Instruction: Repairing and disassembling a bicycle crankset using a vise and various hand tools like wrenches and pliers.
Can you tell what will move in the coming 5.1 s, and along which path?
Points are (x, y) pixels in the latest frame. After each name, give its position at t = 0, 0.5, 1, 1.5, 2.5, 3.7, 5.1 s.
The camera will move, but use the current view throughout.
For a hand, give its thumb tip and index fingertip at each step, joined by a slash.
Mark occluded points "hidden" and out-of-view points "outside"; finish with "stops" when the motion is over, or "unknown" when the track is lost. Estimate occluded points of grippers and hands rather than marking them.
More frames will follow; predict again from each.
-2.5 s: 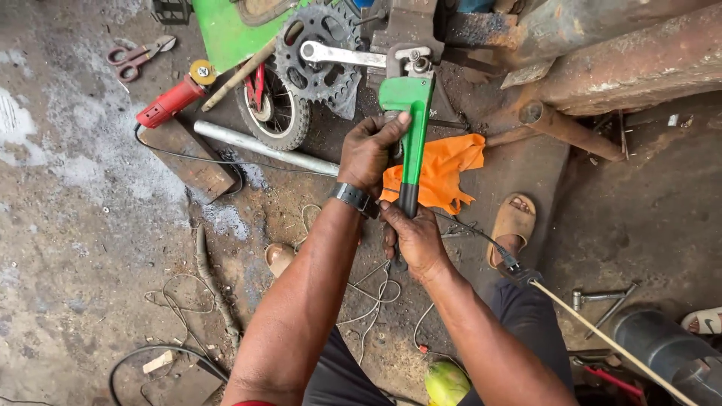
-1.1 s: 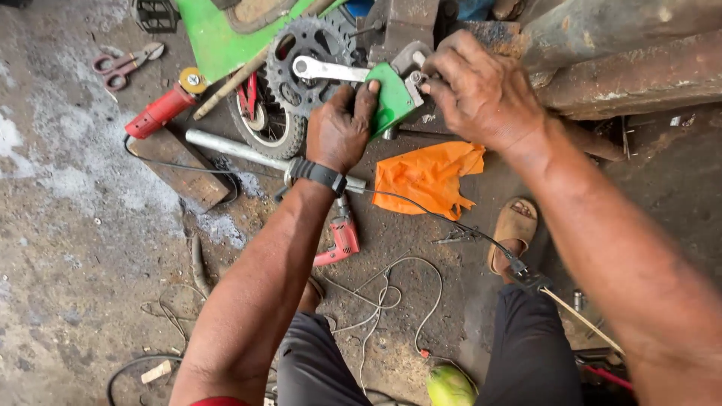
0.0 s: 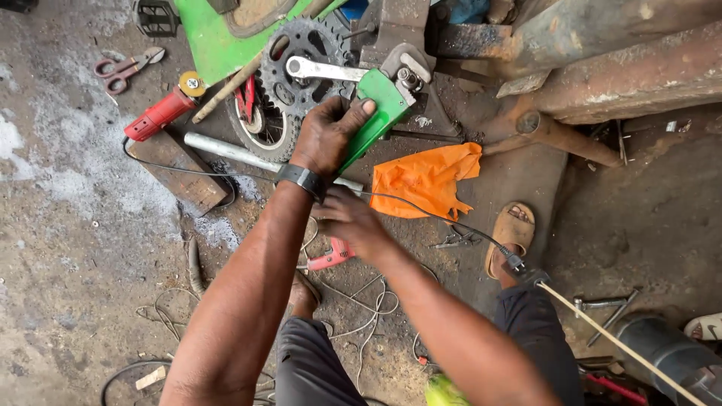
green pipe wrench: (363, 131) (359, 133) (360, 132) (371, 142) (450, 154) (483, 125) (433, 163)
left hand: (368, 102)/(359, 116) (369, 109)/(352, 104) (355, 98)/(358, 114) (364, 106)/(376, 128) (406, 147)/(444, 146) (463, 133)/(458, 142) (405, 164)/(432, 169)
right hand: (311, 224)/(317, 193) (295, 195)/(301, 184) (300, 202)/(306, 189) (319, 219)/(311, 217) (475, 240)/(487, 245) (548, 198)/(541, 171) (472, 263)/(473, 250)

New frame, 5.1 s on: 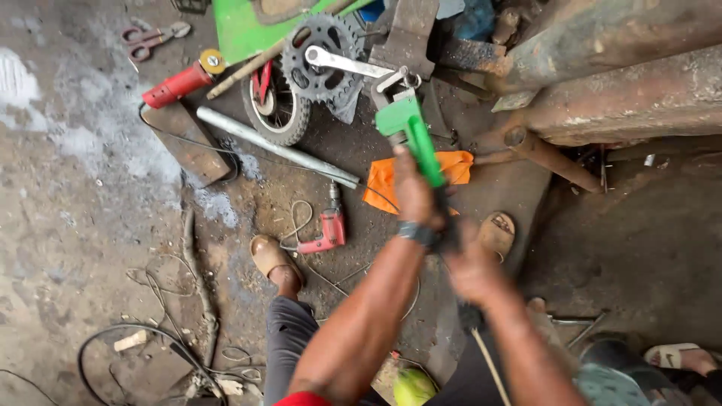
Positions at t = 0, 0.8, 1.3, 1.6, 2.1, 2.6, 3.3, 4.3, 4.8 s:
green pipe wrench: (422, 152) (329, 114) (334, 120) (338, 103) (360, 125) (446, 130) (406, 157) (337, 92) (341, 102)
left hand: (397, 148)/(420, 157) (331, 109)/(313, 100) (342, 113)/(332, 114) (356, 94)/(346, 104) (371, 122)/(363, 126) (440, 135)/(446, 149) (403, 160)/(409, 164) (360, 98)/(349, 70) (365, 114)/(350, 105)
right hand: (446, 245)/(448, 235) (413, 92)/(419, 84) (404, 82)/(404, 67) (414, 85)/(405, 54) (406, 87)/(403, 56) (524, 200)/(512, 184) (501, 145)/(504, 139) (398, 79)/(410, 61) (403, 76)/(411, 64)

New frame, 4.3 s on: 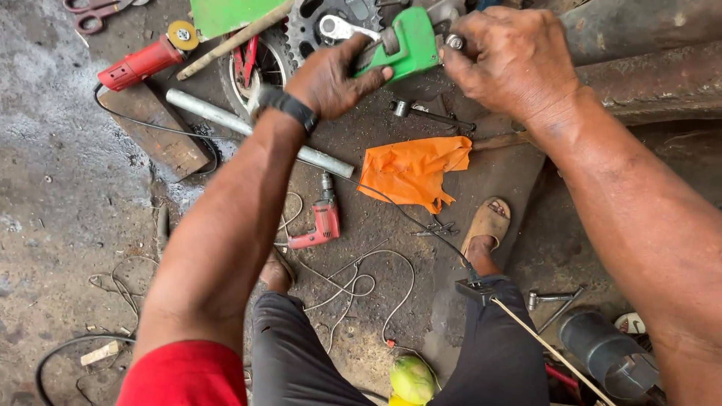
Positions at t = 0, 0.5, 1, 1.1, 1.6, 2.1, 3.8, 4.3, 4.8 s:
green pipe wrench: (361, 65) (366, 78) (404, 121) (427, 128) (507, 113) (379, 131) (481, 128) (431, 130) (371, 109)
metal pedal spindle: (453, 44) (454, 40) (449, 42) (454, 41) (451, 50) hidden (439, 51) (449, 51) (459, 51)
left hand: (394, 72)/(373, 40) (396, 92)/(375, 81) (421, 125)/(395, 129) (444, 130)/(425, 139) (528, 114)/(511, 111) (386, 144)/(373, 130) (475, 141)/(465, 135) (439, 145)/(423, 137) (374, 115)/(367, 109)
right hand: (441, 49)/(455, 28) (448, 46)/(457, 31) (442, 55)/(449, 30) (446, 52)/(461, 37) (449, 67)/(442, 32) (446, 46)/(447, 43) (447, 53)/(451, 47) (455, 51)/(451, 40) (454, 49)/(451, 39)

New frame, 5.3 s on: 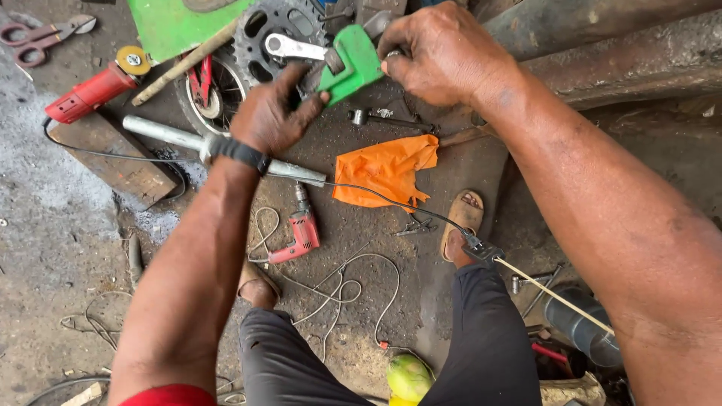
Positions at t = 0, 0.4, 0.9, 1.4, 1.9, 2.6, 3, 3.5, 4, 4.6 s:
green pipe wrench: (312, 90) (332, 119) (455, 115) (367, 147) (254, 325) (254, 349) (281, 284) (391, 199) (374, 175) (354, 121)
left hand: (327, 98)/(311, 74) (340, 120)/(325, 120) (452, 134)/(440, 130) (361, 156)/(367, 156) (253, 327)/(261, 325) (253, 355)/(260, 350) (282, 301)/(276, 290) (365, 160)/(330, 130) (404, 63)/(398, 52) (406, 53)/(390, 54)
right hand: (384, 66)/(381, 58) (386, 66)/(378, 62) (389, 62)/(382, 48) (392, 73)/(395, 54) (406, 77)/(408, 70) (377, 79)/(410, 77) (416, 191)/(413, 189) (400, 239)/(396, 254) (388, 211)/(389, 228) (332, 161)/(316, 171)

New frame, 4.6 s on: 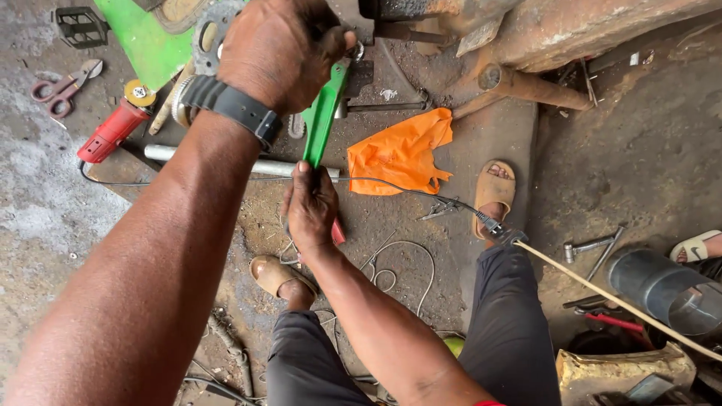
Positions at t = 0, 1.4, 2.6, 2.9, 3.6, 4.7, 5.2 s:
green pipe wrench: (320, 118) (391, 120) (319, 82) (343, 120) (434, 79) (325, 128) (338, 119)
left hand: (349, 34)/(335, 38) (347, 23)/(332, 38) (337, 23)/(314, 43) (340, 23)/(316, 40) (343, 21)/(328, 51) (335, 19)/(324, 51) (339, 17)/(319, 50)
right hand: (303, 166)/(291, 178) (421, 159)/(429, 182) (280, 166)/(286, 176) (315, 186)/(322, 191) (460, 117)/(478, 79) (301, 170)/(311, 178) (306, 141)/(311, 153)

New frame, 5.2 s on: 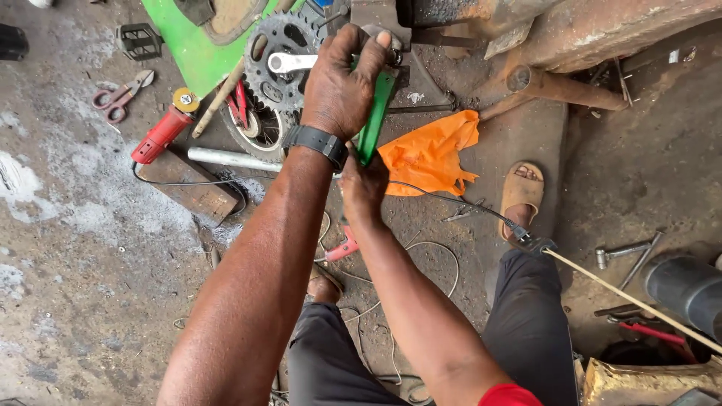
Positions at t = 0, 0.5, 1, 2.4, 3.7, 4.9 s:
green pipe wrench: (372, 124) (447, 90) (468, 64) (351, 136) (468, 78) (357, 124)
left hand: (383, 34)/(363, 63) (374, 32)/(366, 68) (379, 27)/(379, 53) (382, 36)/(363, 66) (393, 25)/(383, 61) (389, 50)/(370, 52)
right hand: (343, 145)/(346, 155) (460, 124)/(471, 112) (515, 72)/(515, 62) (326, 149)/(328, 141) (507, 96)/(504, 87) (326, 148)/(336, 156)

